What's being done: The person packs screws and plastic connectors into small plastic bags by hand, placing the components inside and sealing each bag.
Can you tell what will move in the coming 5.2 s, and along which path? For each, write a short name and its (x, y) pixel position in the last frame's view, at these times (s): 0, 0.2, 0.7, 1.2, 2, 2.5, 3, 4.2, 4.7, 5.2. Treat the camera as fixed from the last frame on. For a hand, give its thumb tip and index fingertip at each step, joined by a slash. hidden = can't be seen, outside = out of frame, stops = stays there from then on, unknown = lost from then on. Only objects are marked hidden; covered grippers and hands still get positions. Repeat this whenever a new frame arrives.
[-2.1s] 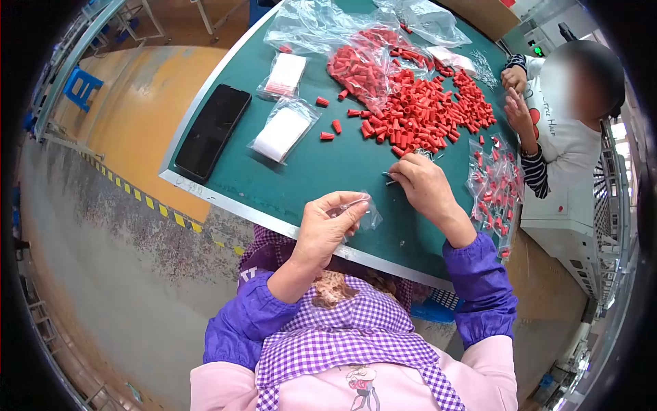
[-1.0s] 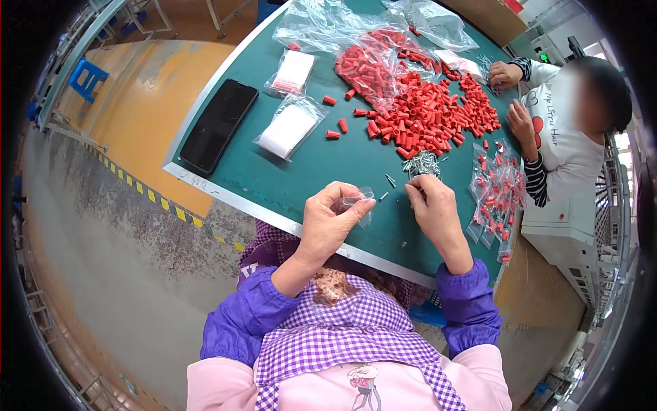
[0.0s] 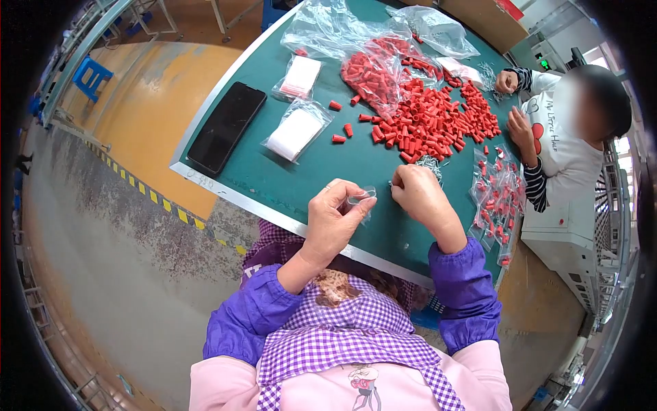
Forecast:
small clear zip bag: (361, 200) (361, 199) (370, 198) (359, 195) (346, 178) (354, 185) (376, 196) hidden hidden hidden
small clear zip bag: hidden hidden hidden hidden hidden hidden hidden (377, 214) (369, 213) (393, 201)
red plastic connector: (338, 139) (338, 139) (338, 139) (338, 139) (347, 176) (361, 190) (376, 204) hidden hidden hidden
red plastic connector: (348, 129) (348, 129) (348, 129) (348, 129) (359, 163) (371, 183) (382, 201) hidden hidden hidden
small silver screws: (391, 184) (394, 185) (373, 197) hidden hidden hidden hidden hidden hidden hidden
left hand: (371, 201)/(364, 198) (370, 198)/(362, 195) (377, 201)/(369, 193) (365, 200)/(359, 190) (356, 180)/(345, 171) (363, 185)/(364, 167) (369, 190)/(369, 179) (374, 182)/(388, 173) (349, 175)/(375, 171) (350, 179)/(373, 178)
right hand: (397, 185)/(399, 182) (401, 187)/(402, 184) (381, 200)/(384, 189) (345, 144)/(347, 123) (355, 176)/(362, 162) (366, 186)/(371, 172) (390, 185)/(386, 183) (431, 205)/(434, 200) (399, 192)/(394, 195) (406, 191)/(402, 194)

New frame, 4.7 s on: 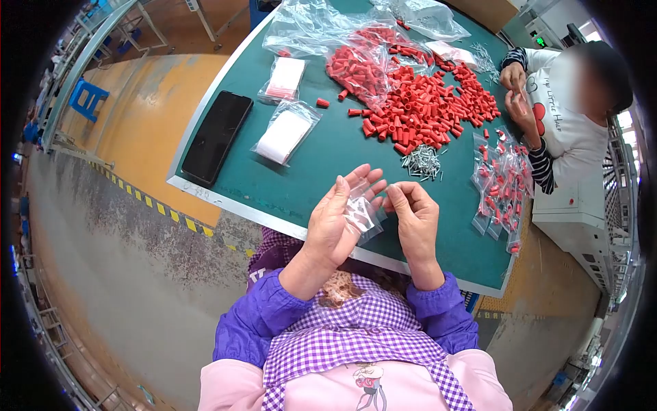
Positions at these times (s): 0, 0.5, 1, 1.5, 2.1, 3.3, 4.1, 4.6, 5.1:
small clear zip bag: (363, 211) (387, 196) (379, 218) (368, 213) (372, 214) (368, 210) (363, 207) (357, 201) (338, 184)
small silver screws: hidden hidden hidden hidden (425, 169) (416, 182) (369, 203) hidden hidden
left hand: (338, 174)/(366, 166) (340, 177)/(365, 174) (376, 197)/(381, 196) (370, 196)/(371, 194) (369, 196)/(372, 196) (379, 208)/(371, 207) (378, 207)/(363, 199) (369, 203)/(356, 195) (352, 185)/(337, 179)
right hand: (392, 187)/(388, 190) (400, 185)/(397, 188) (388, 207)/(385, 206) (414, 173)/(418, 164) (428, 171)/(425, 170) (417, 186)/(417, 185) (385, 206)/(386, 199) (361, 131)/(361, 118) (362, 146)/(357, 138)

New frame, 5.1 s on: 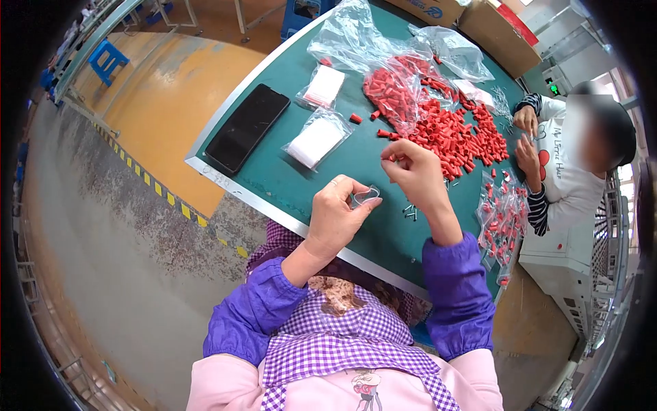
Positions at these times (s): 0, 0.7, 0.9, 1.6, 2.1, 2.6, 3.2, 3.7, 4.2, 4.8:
small clear zip bag: (364, 197) (375, 195) (377, 198) (400, 209) (402, 219) hidden hidden hidden hidden hidden
small clear zip bag: hidden hidden hidden hidden hidden (383, 223) (385, 240) (377, 236) (378, 233) (380, 213)
red plastic connector: (391, 157) (376, 192) (371, 199) (396, 213) hidden hidden hidden hidden hidden hidden
red plastic connector: hidden (370, 196) (379, 201) (405, 217) hidden hidden hidden hidden hidden hidden
small silver screws: hidden hidden hidden hidden hidden hidden hidden (412, 216) (404, 206) (405, 204)
left hand: (377, 201)/(364, 192) (382, 200)/(374, 189) (382, 199)/(379, 188) (387, 204)/(386, 203) (402, 213)/(401, 212) (385, 191)/(397, 176) (386, 223)/(391, 221) (384, 227)/(382, 224) (385, 228)/(380, 227) (390, 218)/(387, 207)
right hand: (389, 166)/(386, 158) (391, 201)/(392, 192) (388, 199)/(391, 192) (412, 202)/(409, 199) (405, 213)/(404, 212) (486, 212)/(485, 209) (393, 233)/(389, 230) (425, 223)/(421, 215) (415, 213)/(414, 211) (404, 211)/(406, 201)

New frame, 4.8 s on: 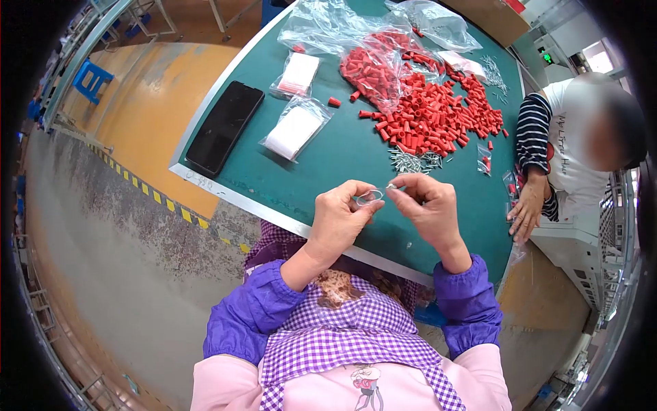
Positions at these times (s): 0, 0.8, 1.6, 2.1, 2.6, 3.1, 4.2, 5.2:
small clear zip bag: (366, 199) (366, 201) (360, 189) (359, 194) (376, 190) (382, 194) (461, 209) (519, 216)
clear pack of zip bags: (294, 130) (294, 130) (294, 130) (294, 130) (294, 130) (294, 130) (294, 130) (349, 183)
red plastic connector: hidden hidden (386, 150) (379, 171) (372, 193) (380, 195) (462, 214) hidden
red plastic connector: hidden hidden hidden hidden (380, 189) (387, 197) (468, 214) hidden
left hand: (378, 203)/(373, 192) (379, 204)/(374, 192) (370, 191)/(366, 180) (371, 195)/(367, 178) (383, 201)/(381, 180) (370, 186)/(374, 182) (380, 200)/(376, 194) (354, 204)/(346, 155)
right hand: (391, 194)/(393, 184) (413, 155)/(414, 149) (389, 157)/(393, 149) (363, 202)/(364, 191) (388, 198)/(387, 195) (394, 192)/(392, 186) (479, 204)/(476, 204) (373, 191)/(380, 176)

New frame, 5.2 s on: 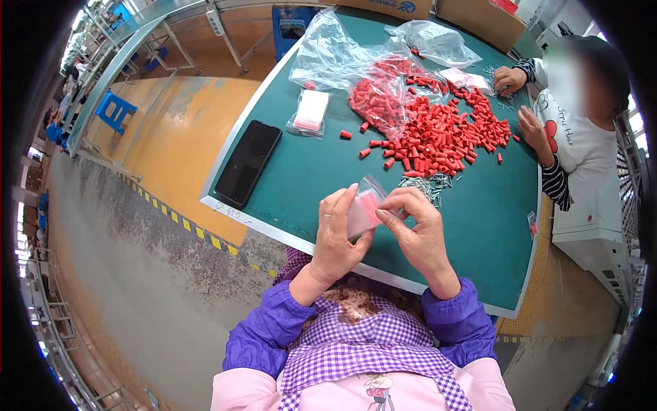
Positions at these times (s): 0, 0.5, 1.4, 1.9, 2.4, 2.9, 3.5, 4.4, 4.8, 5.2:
clear pack of zip bags: (362, 209) (374, 212) (391, 220) (397, 221) (398, 223) (403, 226) (400, 229) (396, 222) stops
left hand: (367, 227)/(354, 185) (373, 232)/(368, 194) (372, 214)/(388, 209) (373, 213)/(387, 209) (387, 222)/(396, 212) (388, 227)/(394, 211) (383, 224)/(392, 209) unknown
right hand: (380, 215)/(386, 201) (391, 218)/(393, 207) (415, 226)/(415, 216) (413, 231)/(410, 216) (404, 237)/(401, 219) (408, 237)/(411, 217) (410, 246)/(417, 222) (409, 239)/(413, 216) (409, 239)/(417, 217) (406, 242)/(409, 222)

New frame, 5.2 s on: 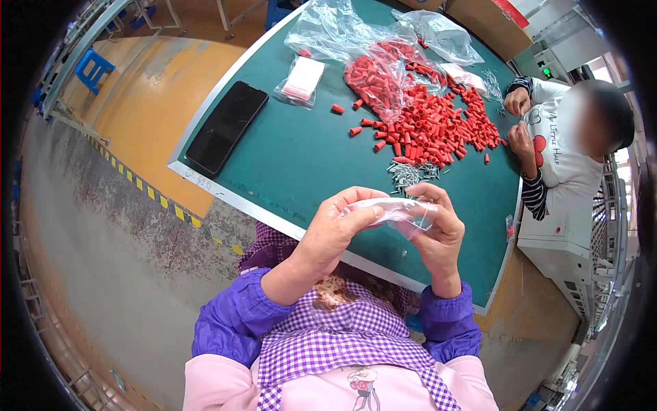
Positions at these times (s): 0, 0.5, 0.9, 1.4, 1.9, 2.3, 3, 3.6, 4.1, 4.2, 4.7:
clear pack of zip bags: (388, 213) (389, 210) (380, 206) (358, 192) (284, 133) stops
thin stack of small zip bags: hidden hidden (410, 201) (400, 194) (375, 192) (358, 226) (370, 224) (351, 216) (348, 223) (342, 226) (353, 227)
left hand: (379, 207)/(386, 198) (370, 202)/(382, 198) (376, 214)/(378, 199) (357, 194)/(348, 169) (290, 141)/(253, 106) (383, 238)/(394, 197) (392, 220)/(383, 184) (362, 193)/(365, 175) (331, 183)/(348, 185) (326, 182)/(345, 186) (340, 180)/(365, 186)
right hand: (397, 231)/(404, 210) (397, 228)/(397, 207) (419, 204)/(417, 189) (409, 194)/(406, 188) (391, 188)/(391, 180) (367, 226)/(364, 216) (369, 259)/(375, 185) (372, 211)/(376, 204) (382, 197)/(382, 199) (386, 200)/(384, 202) (383, 190)/(383, 192)

